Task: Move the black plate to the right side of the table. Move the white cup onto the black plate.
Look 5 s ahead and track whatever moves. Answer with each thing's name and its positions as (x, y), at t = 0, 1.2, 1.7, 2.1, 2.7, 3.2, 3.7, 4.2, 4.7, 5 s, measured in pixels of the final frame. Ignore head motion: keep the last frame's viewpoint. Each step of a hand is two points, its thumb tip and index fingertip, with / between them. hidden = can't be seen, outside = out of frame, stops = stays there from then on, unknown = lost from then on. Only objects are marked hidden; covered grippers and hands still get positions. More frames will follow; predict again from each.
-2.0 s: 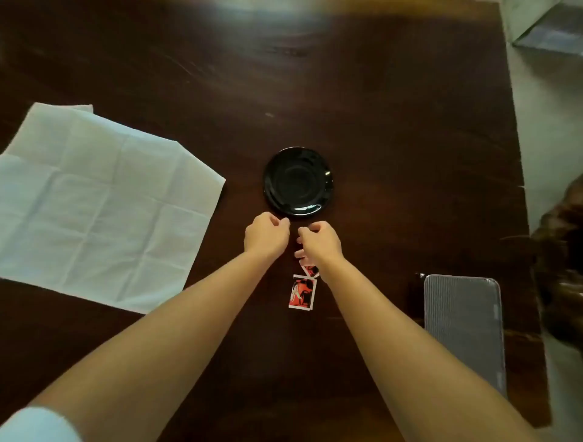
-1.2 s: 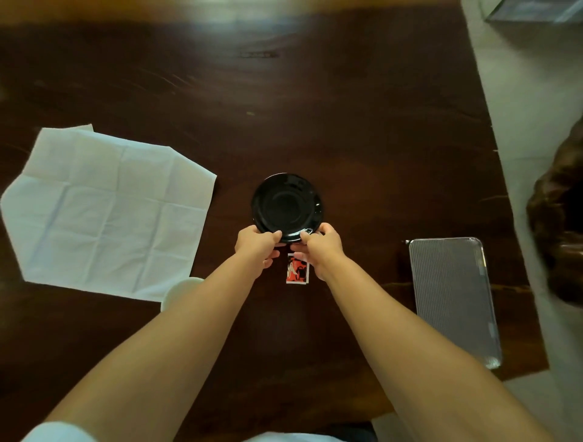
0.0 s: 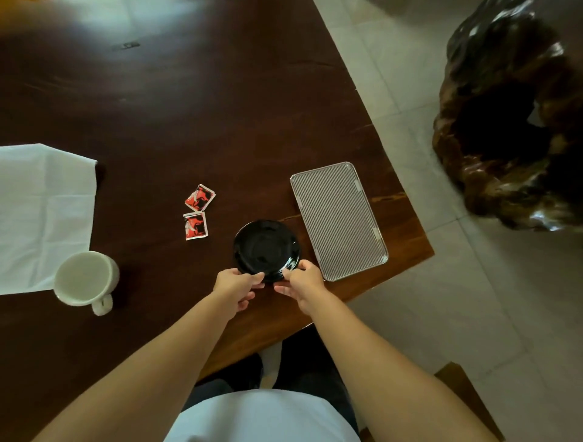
black plate: (267, 251) (269, 236) stops
white cup: (87, 279) (87, 279) (87, 279) (87, 279) (87, 279) (105, 284) (169, 274) (274, 254) (285, 252) (280, 248)
left hand: (264, 273)/(252, 273) (260, 276)/(257, 271) (192, 297)/(192, 299) (104, 332)/(109, 335) (78, 305)/(57, 288) (99, 303)/(78, 274) (170, 296)/(144, 255) (276, 275)/(254, 231) (291, 268)/(263, 236) (283, 265)/(257, 234)
right hand: (283, 270)/(297, 259) (292, 270)/(301, 263) (237, 284)/(235, 285) (150, 300)/(150, 297) (108, 296)/(113, 245) (101, 295)/(107, 265) (167, 283)/(173, 256) (275, 258)/(283, 240) (288, 253)/(288, 236) (284, 250)/(284, 230)

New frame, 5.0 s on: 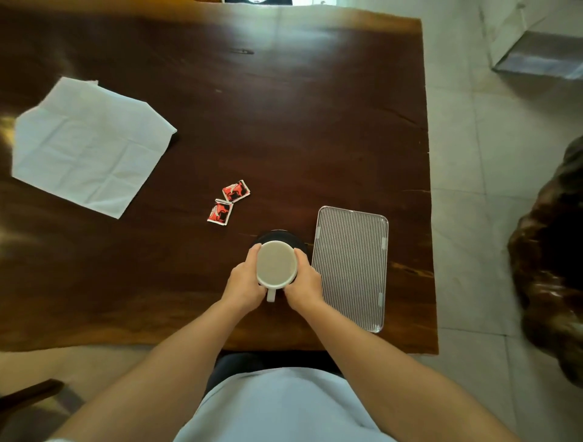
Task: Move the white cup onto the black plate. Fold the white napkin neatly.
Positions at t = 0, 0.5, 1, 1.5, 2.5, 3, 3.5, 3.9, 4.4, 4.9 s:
white napkin: (91, 147) (91, 147) (91, 147) (91, 147) (91, 147) (91, 147) (83, 152) (70, 150) (93, 157) (56, 100)
left hand: (270, 281)/(262, 243) (268, 279)/(260, 236) (270, 279)/(258, 234) (259, 274)/(255, 245) (139, 242)/(143, 243) (44, 206)/(46, 203) (88, 208)/(81, 206) (8, 159)/outside outside outside
right hand: (278, 269)/(288, 251) (286, 273)/(297, 241) (290, 278)/(296, 240) (296, 269)/(301, 240) (178, 234)/(176, 233) (98, 225)/(112, 209) (78, 217)/(86, 223) (88, 189)/(85, 192) (143, 179)/(137, 184) (85, 14)/(86, 23)

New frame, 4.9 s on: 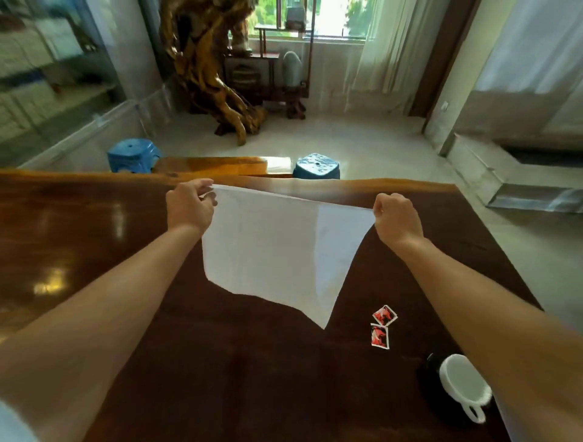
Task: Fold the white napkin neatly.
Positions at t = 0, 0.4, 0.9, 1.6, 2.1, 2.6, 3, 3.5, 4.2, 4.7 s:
white napkin: (282, 251) (271, 222) (278, 331) (288, 344) (285, 240) (276, 258) (270, 346) (275, 353) (271, 342) (272, 342)
left hand: (215, 192)/(210, 178) (188, 159)/(187, 157) (198, 391)/(201, 393) (228, 315)/(225, 317) (217, 180)/(218, 179) (186, 259)/(188, 256) (196, 365)/(196, 363) (200, 337)/(200, 342) (197, 327)/(199, 333) (196, 327)/(198, 334)
right hand: (383, 209)/(378, 213) (379, 183)/(375, 187) (369, 382)/(366, 386) (369, 340)/(366, 340) (371, 205)/(373, 205) (352, 274)/(351, 273) (357, 362)/(356, 363) (347, 317)/(345, 319) (325, 291)/(324, 296) (324, 289)/(323, 294)

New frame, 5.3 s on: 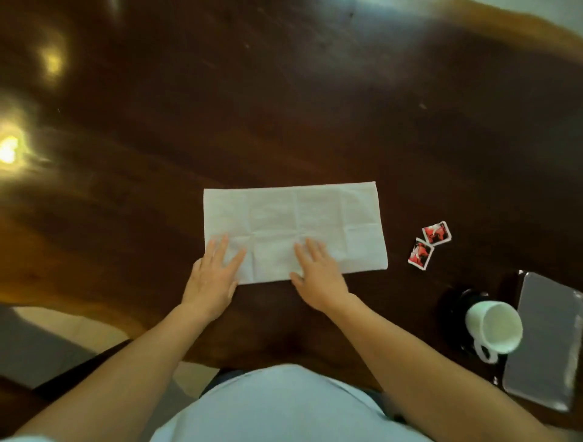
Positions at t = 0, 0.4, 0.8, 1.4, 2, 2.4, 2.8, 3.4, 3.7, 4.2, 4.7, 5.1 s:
white napkin: (294, 231) (294, 231) (294, 231) (276, 231) (252, 225) (252, 230) (254, 235) (253, 240) (253, 240) (253, 240) (265, 249) (267, 229)
left hand: (236, 276)/(241, 245) (239, 296)/(234, 261) (240, 295)/(237, 258) (237, 295)/(237, 259) (222, 281)/(227, 262) (205, 267)/(202, 262) (223, 283)/(215, 284) (245, 230)/(233, 202) (246, 229)/(218, 199) (248, 230)/(220, 201) (222, 229)/(218, 219) (236, 222)/(239, 214)
right hand: (292, 269)/(298, 239) (316, 290)/(326, 260) (370, 257)/(382, 235) (345, 216)/(339, 228) (218, 258)/(218, 272) (248, 280)/(243, 277) (299, 274)/(298, 265) (241, 225)/(241, 198) (255, 221)/(262, 189) (254, 218)/(267, 185) (280, 214)/(273, 211) (308, 194)/(300, 197)

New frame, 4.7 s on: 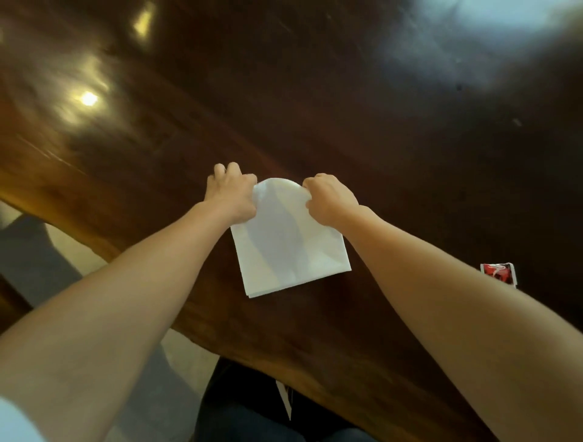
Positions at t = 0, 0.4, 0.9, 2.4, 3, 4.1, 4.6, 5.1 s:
white napkin: (288, 237) (298, 213) (300, 224) (327, 230) (327, 229) (359, 287) outside outside
left hand: (249, 200)/(248, 189) (265, 191)/(271, 183) (258, 251)/(263, 236) (331, 300)/(310, 274) (305, 241)/(304, 215) (347, 246)/(344, 236) (426, 420)/(449, 369) outside
right hand: (316, 201)/(309, 197) (356, 183)/(345, 184) (339, 258)/(335, 251) (328, 183)/(339, 146) (349, 246)/(353, 208) (392, 277)/(405, 267) outside outside

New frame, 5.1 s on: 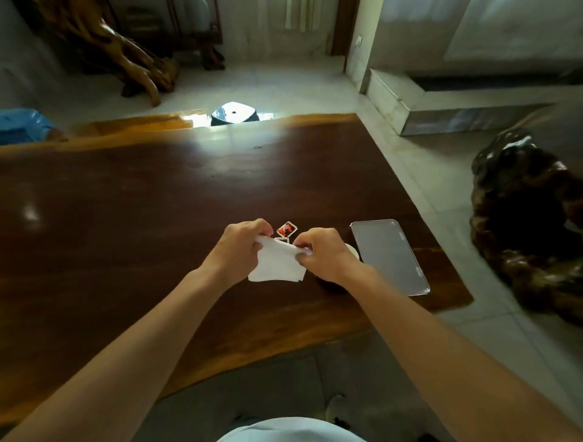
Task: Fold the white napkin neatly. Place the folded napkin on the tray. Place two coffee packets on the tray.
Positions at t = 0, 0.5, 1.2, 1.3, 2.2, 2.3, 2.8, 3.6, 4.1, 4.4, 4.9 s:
white napkin: (277, 261) (390, 239) (386, 231) (387, 229) (389, 232) (389, 232) (379, 231) (377, 226) stops
left hand: (255, 241)/(268, 230) (386, 228)/(385, 238) (371, 207)/(377, 226) (371, 202)/(379, 224) (372, 216)/(380, 227) (377, 226)/(379, 230) (374, 235)/(371, 233) (364, 225)/(356, 225) (303, 233)/(296, 233) (286, 241)/(277, 240) (285, 248)/(275, 244)
right hand: (297, 251)/(293, 246) (408, 217)/(396, 220) (404, 208)/(396, 225) (404, 203)/(396, 219) (398, 216)/(395, 227) (398, 223)/(393, 227) (394, 229)/(385, 228) (388, 217)/(384, 215) (315, 223)/(310, 221) (296, 226)/(288, 222) (299, 231)/(286, 225)

